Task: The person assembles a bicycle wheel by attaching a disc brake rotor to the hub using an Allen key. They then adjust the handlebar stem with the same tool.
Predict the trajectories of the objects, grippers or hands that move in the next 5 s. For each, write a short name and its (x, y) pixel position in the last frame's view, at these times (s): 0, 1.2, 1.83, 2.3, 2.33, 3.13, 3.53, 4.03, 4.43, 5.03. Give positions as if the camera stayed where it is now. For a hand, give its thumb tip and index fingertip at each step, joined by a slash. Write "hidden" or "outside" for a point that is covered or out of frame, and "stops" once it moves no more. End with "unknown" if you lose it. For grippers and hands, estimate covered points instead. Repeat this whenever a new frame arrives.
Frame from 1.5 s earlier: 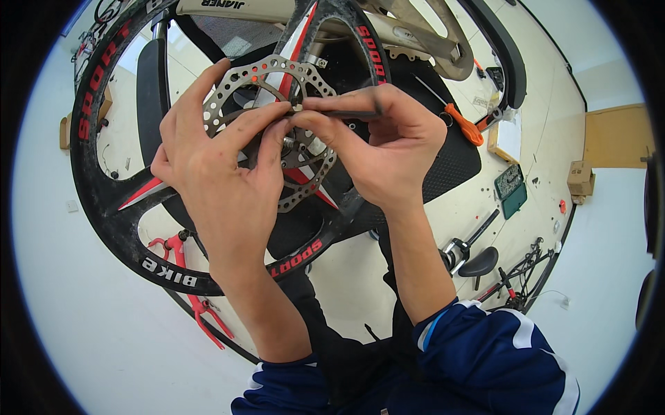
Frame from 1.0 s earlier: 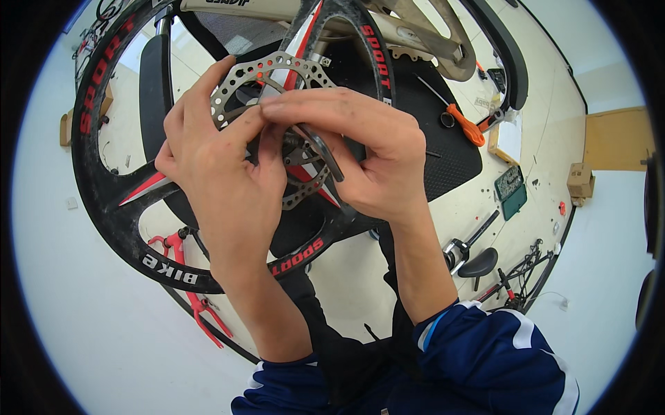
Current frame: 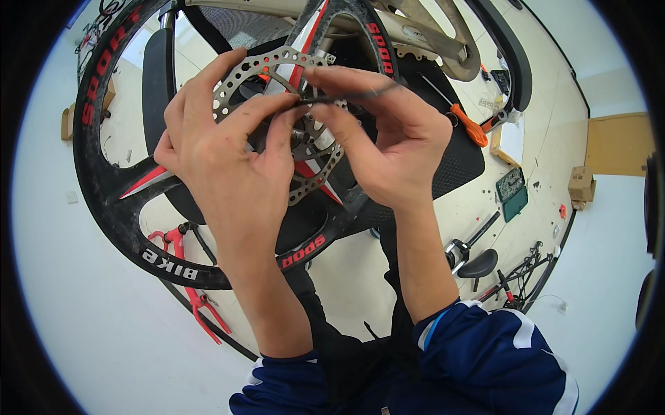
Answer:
black L-shaped Allen key: (348, 98) (377, 98) (370, 112) (376, 122) (386, 118) (380, 118) (376, 106) (375, 118) (376, 136) (383, 170)
left hand: (275, 116)/(280, 92) (275, 122)/(289, 101) (308, 129)/(314, 105) (312, 129)/(315, 111) (312, 128)/(315, 110) (309, 124)/(316, 102) (309, 127)/(315, 99) (301, 149)/(312, 126) (308, 144)/(315, 131) (300, 155)/(310, 143)
right hand: (317, 108)/(324, 85) (356, 99)/(356, 83) (345, 119)/(345, 96) (340, 117)/(350, 92) (345, 119)/(349, 94) (338, 118)/(350, 101) (349, 112)/(346, 93) (360, 123)/(358, 104) (349, 146)/(359, 128) (346, 172)/(355, 164)

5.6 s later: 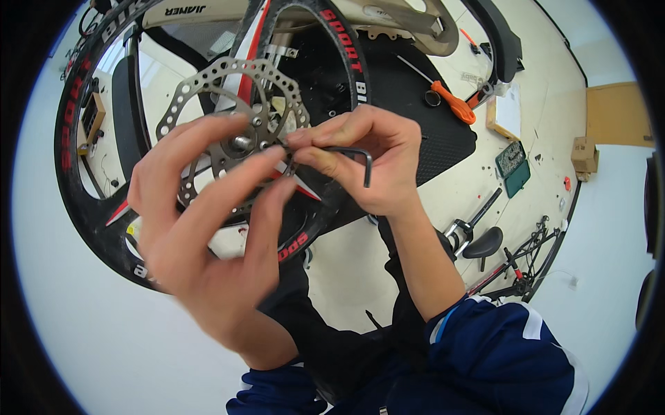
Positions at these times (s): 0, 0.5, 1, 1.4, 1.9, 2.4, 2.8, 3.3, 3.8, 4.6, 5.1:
black L-shaped Allen key: (338, 151) (328, 141) (324, 143) (325, 145) (328, 142) (326, 149) (336, 151) (320, 142) (323, 140) (319, 146) (307, 153)
left hand: (273, 193)/(271, 164) outside outside outside (245, 275)/(230, 254) (263, 161)/(266, 134) (262, 161)/(270, 141) (265, 157)/(268, 139) (264, 156)/(268, 139) (268, 162)/(267, 141) (256, 166)/(250, 135)
right hand: (299, 160)/(320, 151) (294, 156)/(312, 139) (299, 154)/(321, 139) (298, 158)/(322, 141) (293, 154)/(318, 142) (302, 153)/(320, 149) (290, 154)/(315, 157) (307, 148)/(307, 132) (302, 147)/(293, 128) (289, 154)/(305, 142) (301, 156)/(289, 139)

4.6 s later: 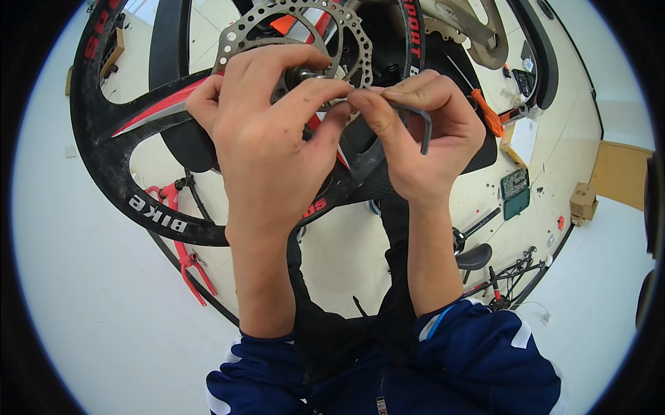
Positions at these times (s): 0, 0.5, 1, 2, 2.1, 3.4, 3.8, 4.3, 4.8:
black L-shaped Allen key: (393, 105) (388, 104) (377, 111) (349, 110) (342, 111) (360, 66) (359, 72) (409, 61) (372, 72)
left hand: (326, 108)/(338, 85) (314, 108)/(327, 72) (308, 113)/(317, 92) (291, 117)/(294, 101) (290, 116)/(295, 97) (280, 63)/(258, 15) (285, 56)/(268, 13) stops
right hand: (360, 103)/(380, 96) (377, 107)/(380, 84) (358, 113)/(370, 90) (341, 113)/(339, 91) (345, 112)/(346, 90) (357, 73)/(350, 62) (350, 78)/(345, 80) (418, 59)/(410, 51) (383, 80)/(370, 67)

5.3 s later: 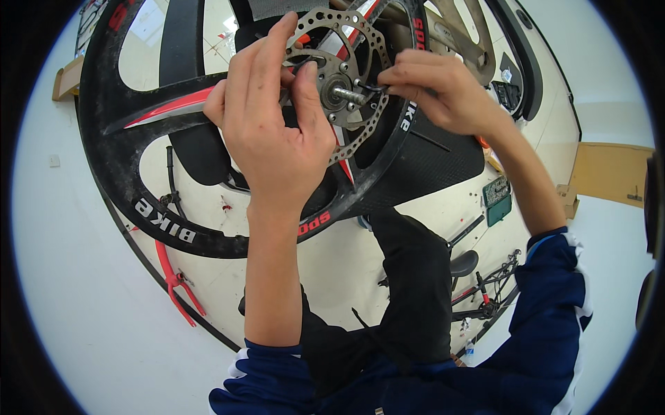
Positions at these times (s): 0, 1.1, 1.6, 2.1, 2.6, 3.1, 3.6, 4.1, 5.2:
black L-shaped Allen key: (382, 89) (409, 121) (371, 116) (381, 110) (380, 111) (366, 120) (349, 120) (377, 120) (369, 120)
left hand: (309, 67)/(297, 19) (305, 67)/(299, 22) (300, 65)/(293, 25) (301, 58)/(294, 19) (301, 57)/(293, 18) (300, 61)/(290, 20) (301, 67)/(310, 20) (293, 74)/(282, 17) (287, 71)/(275, 15)
right hand: (396, 90)/(385, 79) (420, 115)/(409, 117) (377, 125)/(371, 112) (381, 115)/(371, 106) (379, 116)/(372, 106) (362, 128)/(351, 136) (364, 117)/(341, 126) (376, 131)/(370, 123) (369, 126)/(361, 121)

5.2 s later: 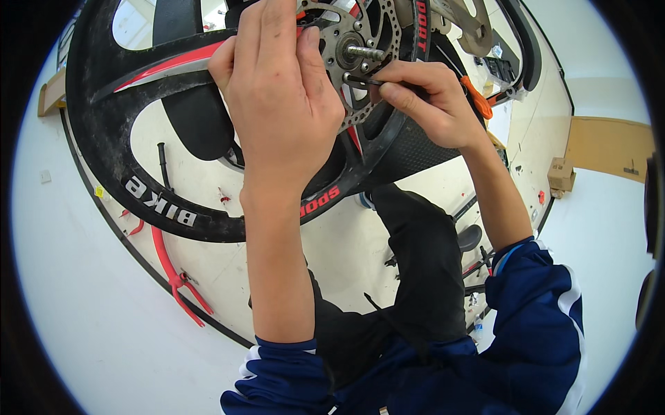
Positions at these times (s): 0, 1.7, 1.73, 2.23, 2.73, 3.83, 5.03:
black L-shaped Allen key: (382, 86) (436, 93) (438, 91) (456, 75) (464, 68) (469, 99) (469, 99)
black and red bicycle wheel with brake rotor: (338, 51) (355, 44) (351, 41) (325, 49) (317, 48) (307, 48) (301, 48)
small black ring spacer: (461, 89) (461, 89) (461, 89) (461, 89) hidden (449, 92) (442, 71)
left hand: (302, 32)/outside (314, 20)/outside (311, 19)/outside (273, 22)/outside (264, 26)/outside (258, 25)/outside (254, 22)/outside
right hand: (384, 92)/(373, 88) (429, 77)/(412, 92) (449, 71)/(431, 83) (418, 95)/(413, 82) (439, 80)/(437, 77) (447, 94)/(449, 82) (438, 74)/(439, 63)

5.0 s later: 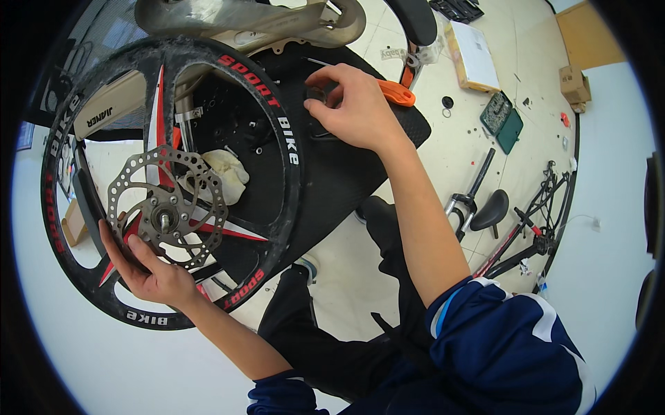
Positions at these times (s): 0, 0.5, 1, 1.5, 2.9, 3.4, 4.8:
small black ring spacer: (317, 95) (313, 91) (212, 155) (201, 151) (176, 198) hidden hidden
left hand: (126, 238)/(103, 223) (131, 238)/(106, 223) (138, 228)/(108, 217) (139, 227)/(108, 214) (139, 227)/(108, 214) (141, 226)/(111, 213) (134, 230)/(107, 215)
right hand: (312, 104)/(314, 85) (311, 102)/(313, 82) (240, 152)/(225, 124) (220, 145)/(212, 131) (205, 185)/(183, 175) (230, 148)/(213, 125) (295, 128)/(282, 100)

